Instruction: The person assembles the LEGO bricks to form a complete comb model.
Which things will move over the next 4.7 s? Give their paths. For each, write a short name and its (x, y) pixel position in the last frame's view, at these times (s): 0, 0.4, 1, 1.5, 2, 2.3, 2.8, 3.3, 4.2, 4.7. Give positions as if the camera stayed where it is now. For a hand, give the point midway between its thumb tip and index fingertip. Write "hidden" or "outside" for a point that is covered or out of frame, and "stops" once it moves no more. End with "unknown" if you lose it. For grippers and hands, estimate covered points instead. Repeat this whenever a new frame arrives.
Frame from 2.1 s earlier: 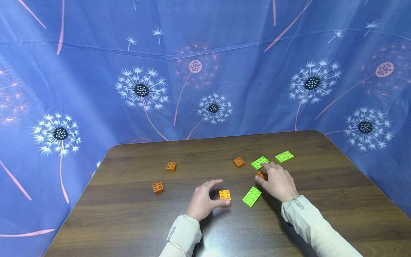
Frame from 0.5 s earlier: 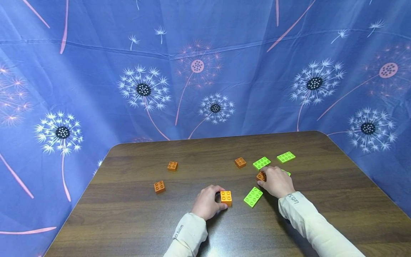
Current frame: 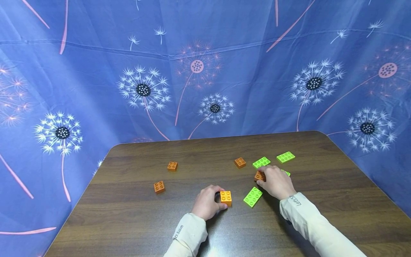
dark orange square LEGO brick: (259, 176) (256, 175) (246, 175) (233, 181) (230, 185) (227, 189) (225, 192) stops
right hand: (263, 178) (258, 177) (247, 177) (235, 183) (231, 187) (229, 192) (227, 195) (227, 196) stops

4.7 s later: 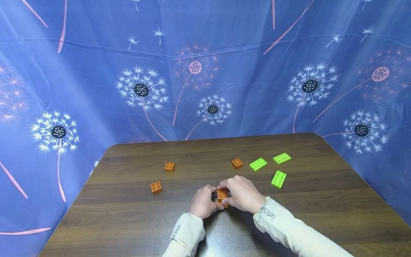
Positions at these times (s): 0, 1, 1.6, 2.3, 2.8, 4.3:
right hand: (224, 199) (223, 197) (225, 196) (243, 194) (252, 199) (249, 200)

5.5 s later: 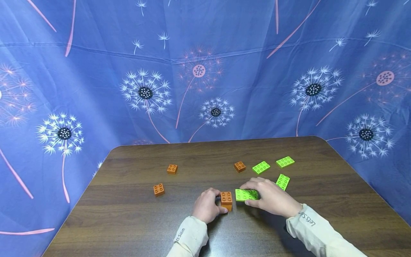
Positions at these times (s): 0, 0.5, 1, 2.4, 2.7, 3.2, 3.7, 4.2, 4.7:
lime green flat LEGO plate: (246, 195) (242, 193) (236, 193) (230, 195) stops
right hand: (247, 198) (242, 196) (235, 195) (232, 199) stops

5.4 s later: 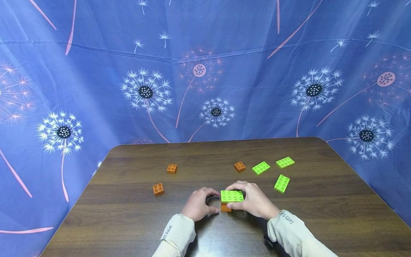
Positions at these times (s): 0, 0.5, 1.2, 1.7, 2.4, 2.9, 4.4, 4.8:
dark orange square LEGO brick: (158, 188) (158, 188) (158, 188) (158, 188) (159, 188) (160, 188) (165, 190) (170, 188)
left hand: (223, 206) (214, 202) (201, 194) (187, 186) (169, 184) (163, 188) (168, 194) (173, 191)

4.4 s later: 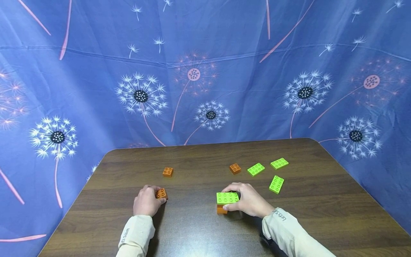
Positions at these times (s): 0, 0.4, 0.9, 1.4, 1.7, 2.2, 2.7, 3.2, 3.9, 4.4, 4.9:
dark orange square LEGO brick: (161, 193) (166, 191) (173, 187) (184, 185) (189, 184) (196, 184) (203, 186) (210, 187) (216, 190) (220, 192) (221, 193)
left hand: (164, 198) (169, 195) (177, 190) (188, 188) (194, 187) (201, 188) (208, 189) (216, 192) (222, 194) (225, 196) (226, 198)

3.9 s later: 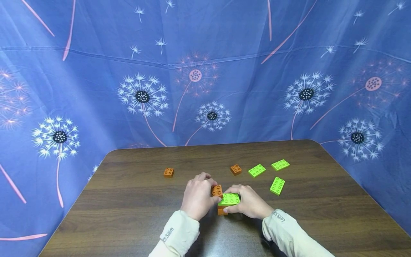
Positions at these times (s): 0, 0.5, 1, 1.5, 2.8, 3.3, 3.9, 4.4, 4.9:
dark orange square LEGO brick: (216, 191) (221, 193) (221, 194) stops
left hand: (222, 195) (226, 197) (227, 199) (228, 200) stops

